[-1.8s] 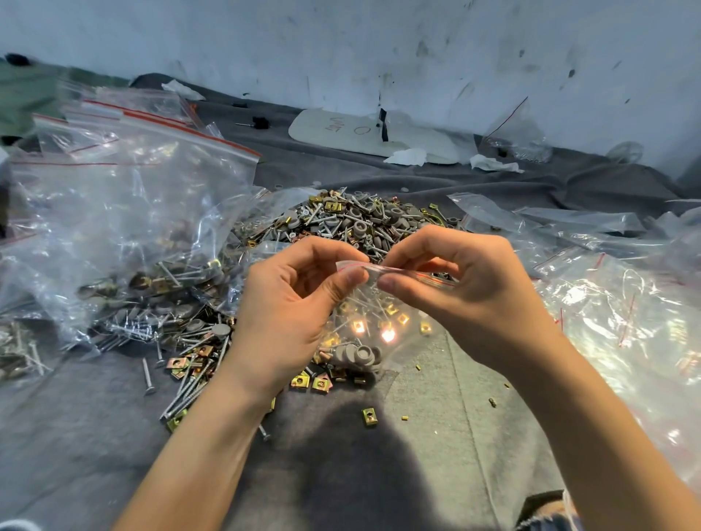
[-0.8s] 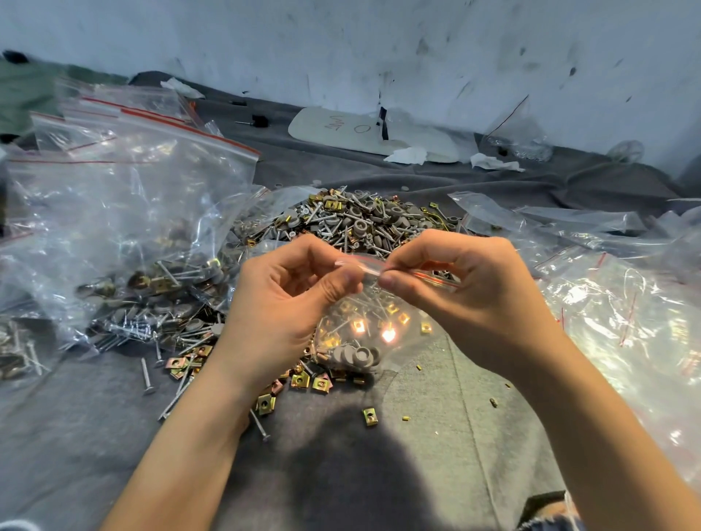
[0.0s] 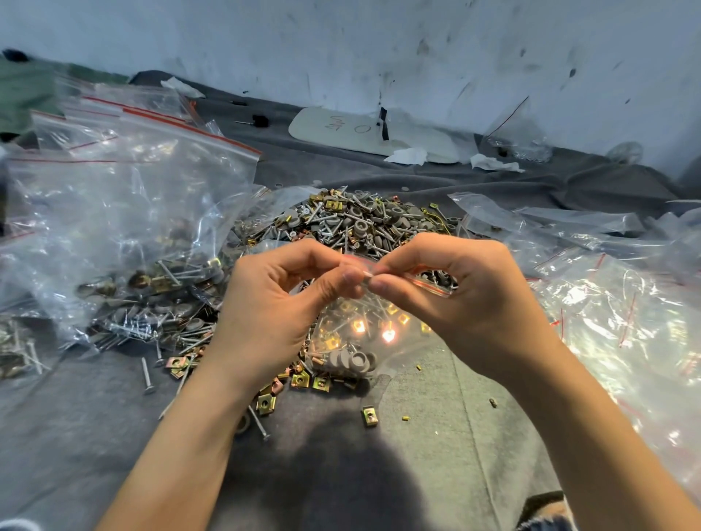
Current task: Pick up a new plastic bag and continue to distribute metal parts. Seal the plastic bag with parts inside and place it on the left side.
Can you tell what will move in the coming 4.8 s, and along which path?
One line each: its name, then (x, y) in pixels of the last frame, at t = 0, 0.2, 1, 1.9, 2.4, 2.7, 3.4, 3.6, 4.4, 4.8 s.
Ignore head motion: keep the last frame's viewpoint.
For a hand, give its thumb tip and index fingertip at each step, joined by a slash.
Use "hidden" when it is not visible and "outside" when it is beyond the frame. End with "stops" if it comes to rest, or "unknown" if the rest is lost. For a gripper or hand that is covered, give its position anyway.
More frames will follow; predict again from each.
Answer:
clear zip bag filled with metal parts: (370, 323) (370, 324) (369, 324) (368, 324) (365, 320) (358, 315) (374, 312) (386, 291) (116, 232) (118, 243)
left hand: (364, 272)/(371, 265) (370, 273)/(373, 265) (370, 271)/(368, 269) (363, 271)/(360, 269) (358, 267)/(351, 270) (345, 261)/(341, 266) (359, 281)/(362, 228) (360, 308)/(376, 283) (201, 208)/(187, 165) (409, 288)/(412, 229)
right hand: (364, 284)/(367, 274) (366, 285)/(367, 274) (373, 277)/(375, 279) (367, 288)/(373, 284) (383, 283)/(390, 292) (397, 278)/(400, 294) (397, 285)/(382, 292) (423, 253)/(384, 255) (472, 289)/(471, 292) (504, 319)/(515, 311)

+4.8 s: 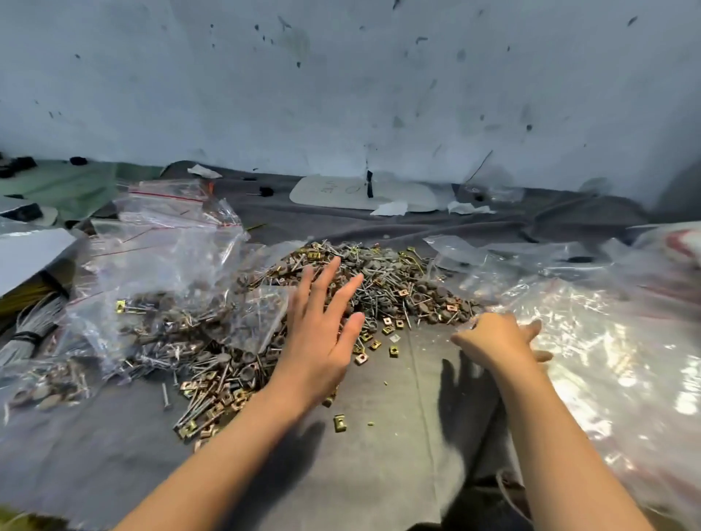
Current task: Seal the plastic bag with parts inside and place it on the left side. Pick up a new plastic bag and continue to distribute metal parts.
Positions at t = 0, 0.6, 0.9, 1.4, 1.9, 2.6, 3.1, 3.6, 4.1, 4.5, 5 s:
clear zip bag with red strip: (526, 334) (494, 335) (404, 334) (385, 356) (386, 358) (348, 338) (341, 353) (369, 361) (365, 329) (341, 330) (338, 335)
left hand: (360, 312)/(362, 268) (349, 322)/(359, 300) (356, 330)/(360, 319) (373, 347)/(369, 323) (352, 349)/(367, 355) (302, 303)/(316, 318) (309, 319)/(321, 332) (358, 351)/(363, 347) (334, 322)/(341, 319) (305, 315)/(312, 311) (304, 313)/(315, 309)
right hand: (461, 339)/(475, 332) (484, 307)/(469, 289) (385, 310)/(384, 306) (355, 332)/(371, 333) (379, 325)/(369, 308) (381, 321)/(365, 324) (357, 331)/(364, 341) (371, 281)/(372, 272) (399, 271)/(395, 272) (386, 325)/(374, 322) (381, 303)/(380, 302)

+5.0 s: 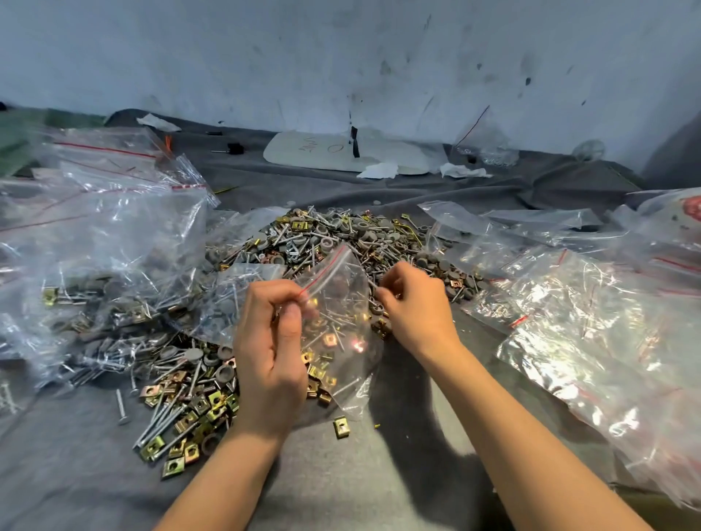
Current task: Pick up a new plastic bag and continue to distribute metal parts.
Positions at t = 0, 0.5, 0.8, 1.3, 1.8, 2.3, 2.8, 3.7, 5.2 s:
clear zip bag with red strip: (340, 328) (362, 329) (346, 327) (328, 330) (347, 330) (357, 337) (344, 331) (343, 330) (327, 336)
left hand: (295, 303)/(309, 297) (323, 316)/(336, 304) (302, 312)/(318, 294) (286, 306)/(301, 285) (305, 311)/(319, 295) (325, 308)/(334, 304) (304, 313)/(319, 298) (314, 311)/(328, 301) (283, 306)/(299, 294)
right hand: (382, 282)/(380, 280) (365, 258)/(360, 231) (382, 279)/(369, 277) (339, 317)/(348, 322) (371, 250)/(363, 241) (346, 271)/(346, 257) (364, 304)/(358, 305) (374, 246)/(373, 234) (337, 338)/(341, 338)

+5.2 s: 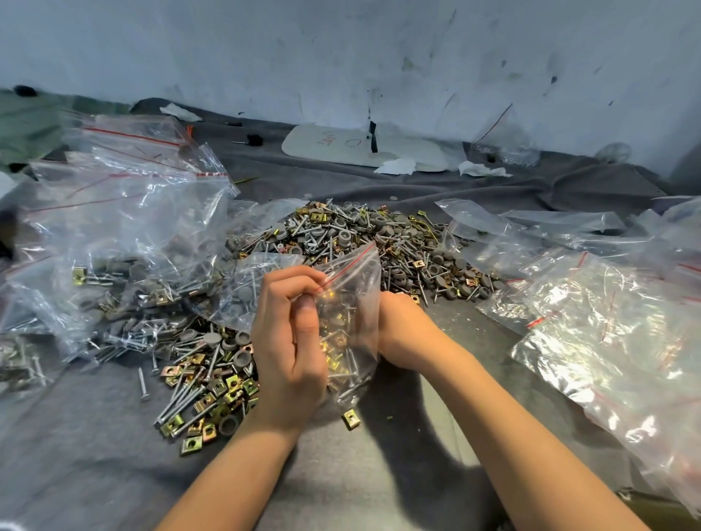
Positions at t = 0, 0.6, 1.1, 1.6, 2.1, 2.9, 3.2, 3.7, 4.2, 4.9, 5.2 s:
clear zip bag with red strip: (345, 326) (346, 327) (353, 327) (362, 331) (358, 324) (350, 326) (359, 326) (361, 328) (351, 325) (341, 326) (341, 327)
left hand: (303, 294)/(319, 283) (303, 292)/(318, 283) (324, 297)/(339, 285) (339, 308)/(352, 297) (327, 306)/(344, 290) (318, 297)/(334, 286) (328, 305)/(344, 291) (329, 307)/(346, 293) (312, 298)/(330, 283) (290, 296)/(308, 284) (295, 296)/(313, 282)
right hand: (351, 330)/(355, 331) (357, 330)/(362, 327) (397, 246)/(398, 247) (376, 263)/(377, 267) (401, 257)/(393, 256) (380, 284)/(376, 285) (404, 244)/(388, 231) (397, 233)/(391, 229) (388, 339)/(376, 340) (382, 344)/(367, 341) (379, 344)/(383, 341)

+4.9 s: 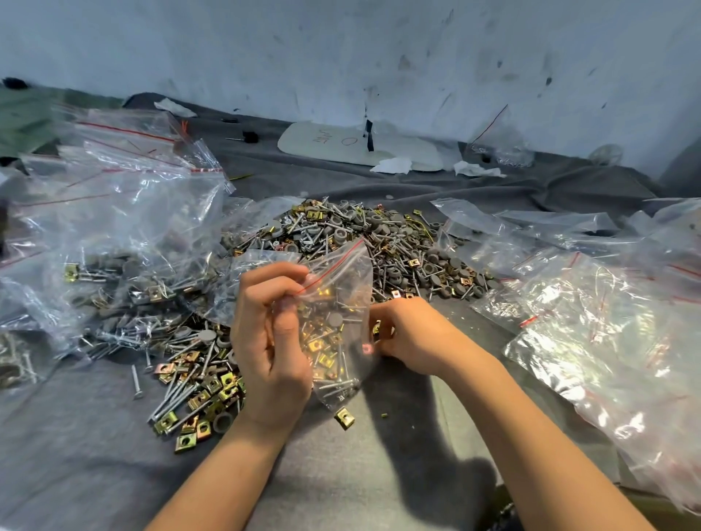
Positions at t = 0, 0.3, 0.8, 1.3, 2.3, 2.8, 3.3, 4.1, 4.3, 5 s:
clear zip bag with red strip: (336, 323) (337, 324) (339, 324) (347, 326) (347, 326) (347, 324) (357, 334) (351, 329) (357, 331) (353, 326)
left hand: (286, 294)/(304, 281) (291, 294)/(309, 280) (292, 295)/(310, 281) (313, 298)/(331, 286) (311, 300)/(331, 284) (312, 300)/(331, 283) (327, 300)/(343, 293) (312, 298)/(332, 282) (322, 302)/(342, 291) (313, 298)/(334, 282)
right hand: (377, 342)/(363, 339) (374, 341)/(378, 339) (368, 333)/(356, 319) (387, 250)/(382, 242) (373, 326)/(376, 329) (358, 305)/(359, 304) (382, 269)/(367, 264) (395, 290)/(396, 286) (387, 243)/(397, 238) (406, 298)/(396, 285)

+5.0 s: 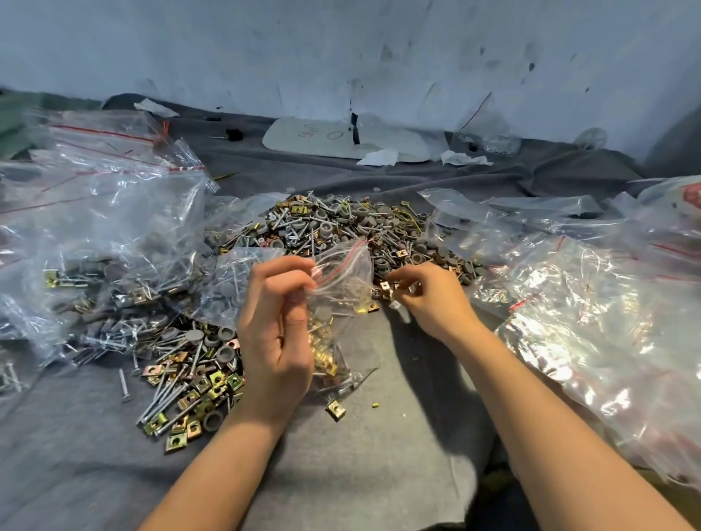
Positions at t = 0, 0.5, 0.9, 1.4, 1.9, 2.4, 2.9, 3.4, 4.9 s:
left hand: (298, 292)/(317, 275) (298, 292)/(316, 275) (295, 291)/(313, 275) (306, 296)/(326, 282) (296, 293)/(313, 275) (295, 292)/(313, 275) (312, 297)/(330, 283) (298, 293)/(318, 276) (290, 288)/(309, 276)
right hand: (394, 289)/(384, 276) (377, 297)/(381, 290) (383, 291)/(375, 285) (355, 240)/(357, 231) (375, 299)/(371, 296) (371, 307)/(366, 299) (341, 249)/(342, 238) (364, 306)/(358, 302) (387, 274)/(386, 279)

